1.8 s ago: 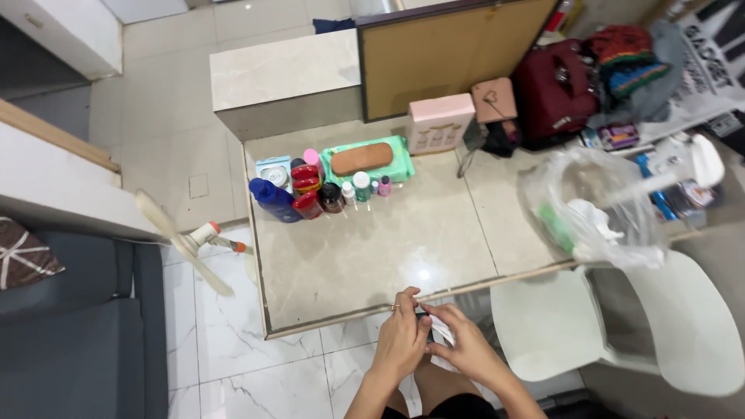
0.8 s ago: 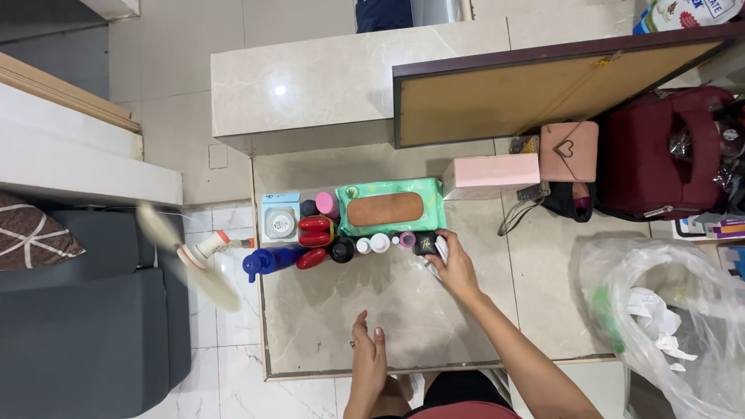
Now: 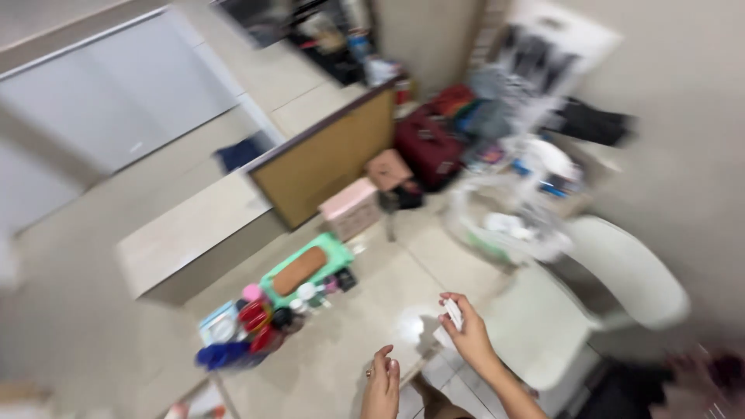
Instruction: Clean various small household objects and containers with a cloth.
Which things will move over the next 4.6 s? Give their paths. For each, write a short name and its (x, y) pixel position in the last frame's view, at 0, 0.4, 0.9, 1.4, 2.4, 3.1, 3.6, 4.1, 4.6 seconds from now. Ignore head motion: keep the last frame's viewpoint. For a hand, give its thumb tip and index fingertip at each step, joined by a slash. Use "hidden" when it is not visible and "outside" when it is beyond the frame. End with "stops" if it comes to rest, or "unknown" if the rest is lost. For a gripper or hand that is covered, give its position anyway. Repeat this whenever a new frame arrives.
white cleaning cloth: (451, 318) outside outside outside outside outside outside outside outside
left hand: (394, 363)/(389, 350) outside outside outside outside outside outside outside outside
right hand: (443, 317)/(446, 295) outside outside outside outside outside outside outside outside

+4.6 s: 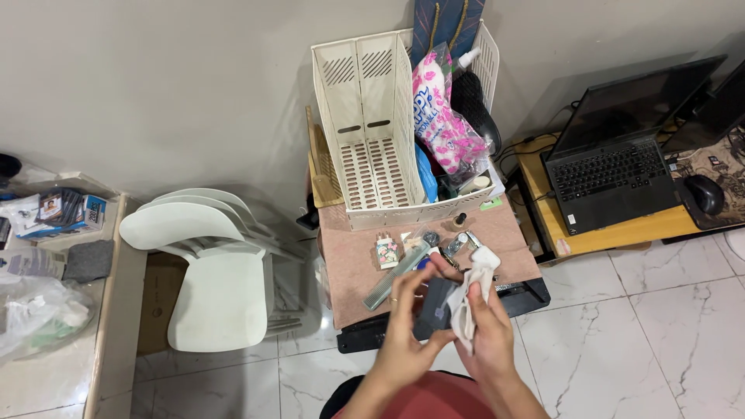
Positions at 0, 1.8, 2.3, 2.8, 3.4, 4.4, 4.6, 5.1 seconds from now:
small black box with white logo: (436, 307) (411, 297) (408, 309) (398, 304) (391, 305) (389, 304) (383, 298) (379, 298)
white cleaning cloth: (468, 301) hidden hidden hidden (400, 297) (410, 293) (458, 255) (387, 294)
left hand: (460, 331)/(428, 268) (423, 316)/(407, 290) (429, 311)/(413, 280) (419, 307)/(402, 279) (405, 305)/(398, 283) (404, 311)/(391, 287) (377, 297)/(377, 284) (381, 298)/(378, 291)
right hand: (477, 284)/(458, 259) (352, 358)/(343, 315) unknown

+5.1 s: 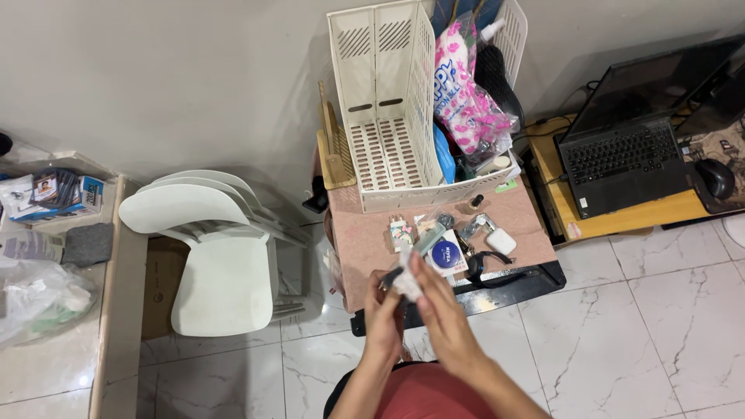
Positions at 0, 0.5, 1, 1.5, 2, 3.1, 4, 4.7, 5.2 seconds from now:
small black box with white logo: (393, 282) (394, 287) (406, 286) (422, 300) (411, 305) outside outside outside outside
white cleaning cloth: (409, 277) (413, 274) (411, 281) (447, 268) (427, 318) outside outside outside outside
left hand: (397, 282)/(393, 275) (407, 289)/(394, 283) (388, 283)/(404, 269) (410, 298)/(412, 281) (414, 319)/(405, 306) (153, 416)/(122, 384) outside outside outside
right hand: (419, 294)/(412, 256) (417, 287)/(414, 253) (448, 282)/(432, 279) (450, 272)/(443, 256) (419, 341)/(419, 310) outside/(130, 410) outside outside outside

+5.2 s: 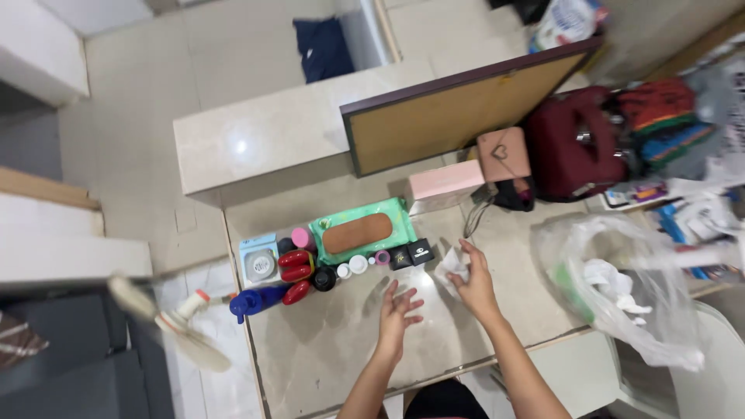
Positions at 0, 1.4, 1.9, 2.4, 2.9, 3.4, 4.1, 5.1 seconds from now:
white cleaning cloth: (453, 269) outside outside outside outside outside outside outside
left hand: (404, 296)/(395, 281) outside outside outside outside outside outside outside
right hand: (448, 276)/(460, 241) outside outside outside outside outside outside outside

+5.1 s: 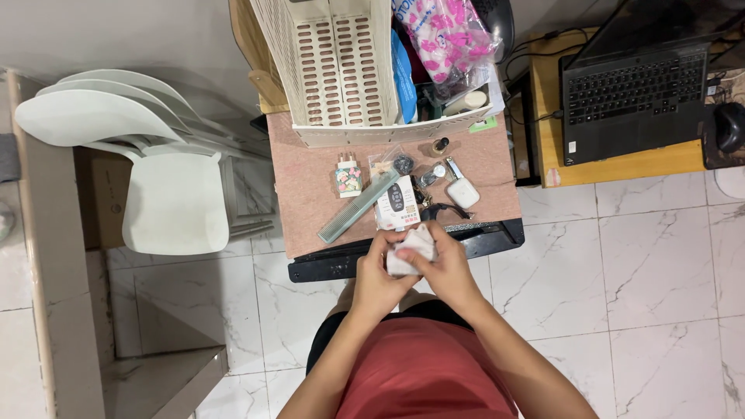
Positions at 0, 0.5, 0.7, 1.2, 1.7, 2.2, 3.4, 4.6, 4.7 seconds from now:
white cleaning cloth: (411, 251) (408, 246) (431, 228) (411, 228) (421, 246) (430, 254) (432, 280) (299, 282) (285, 282)
round blue Nivea tin: hidden (397, 238) (404, 242) (394, 244) (389, 228) (407, 246) (415, 253) (318, 293) (280, 303)
left hand: (423, 269)/(405, 237) (412, 262)/(391, 230) (416, 263)/(393, 228) (410, 256)/(393, 225) (382, 225)/(389, 203) (403, 242)/(386, 200) (422, 271)/(396, 210) (291, 292)/(309, 262) (251, 305)/(266, 270)
right hand: (403, 249)/(412, 230) (397, 251)/(396, 236) (417, 227)/(407, 237) (399, 224)/(397, 228) (411, 234)/(401, 215) (422, 250)/(397, 218) (419, 273)/(413, 235) (286, 259)/(280, 242) (266, 257)/(264, 254)

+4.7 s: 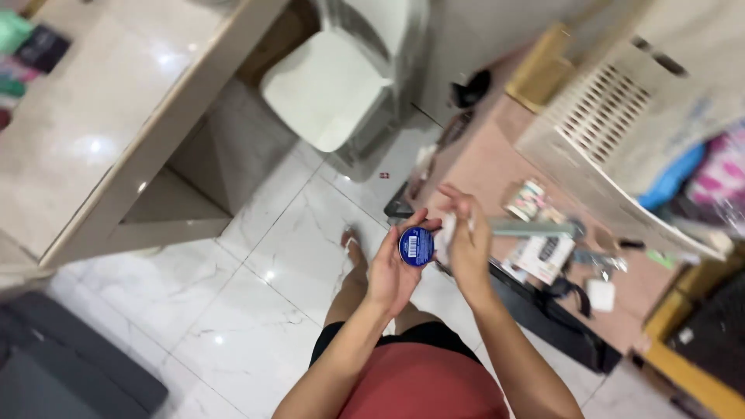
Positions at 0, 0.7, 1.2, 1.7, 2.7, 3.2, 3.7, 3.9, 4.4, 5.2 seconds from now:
white cleaning cloth: (446, 236) (208, 145) (139, 69) (87, 54) (86, 54) (157, 37) (353, 207) (399, 264) (514, 297) (684, 343)
round blue Nivea tin: (416, 246) (169, 127) (92, 59) (47, 41) (20, 36) (20, 36) hidden hidden hidden hidden
left hand: (393, 226)/(423, 211) (179, 130)/(184, 115) (105, 87)/(97, 78) (78, 81)/(77, 77) (86, 76)/(75, 86) (155, 36)/(167, 34) (348, 184)/(355, 173) (401, 242)/(407, 235) (501, 250)/(516, 241) (597, 267)/(579, 254)
right hand: (458, 206)/(442, 200) (191, 136)/(196, 114) (115, 63)/(116, 54) (64, 43)/(66, 38) (78, 33)/(84, 25) (144, 15)/outside (356, 207)/(379, 198) (408, 273)/(428, 268) (527, 307)/(530, 300) (685, 363)/(679, 341)

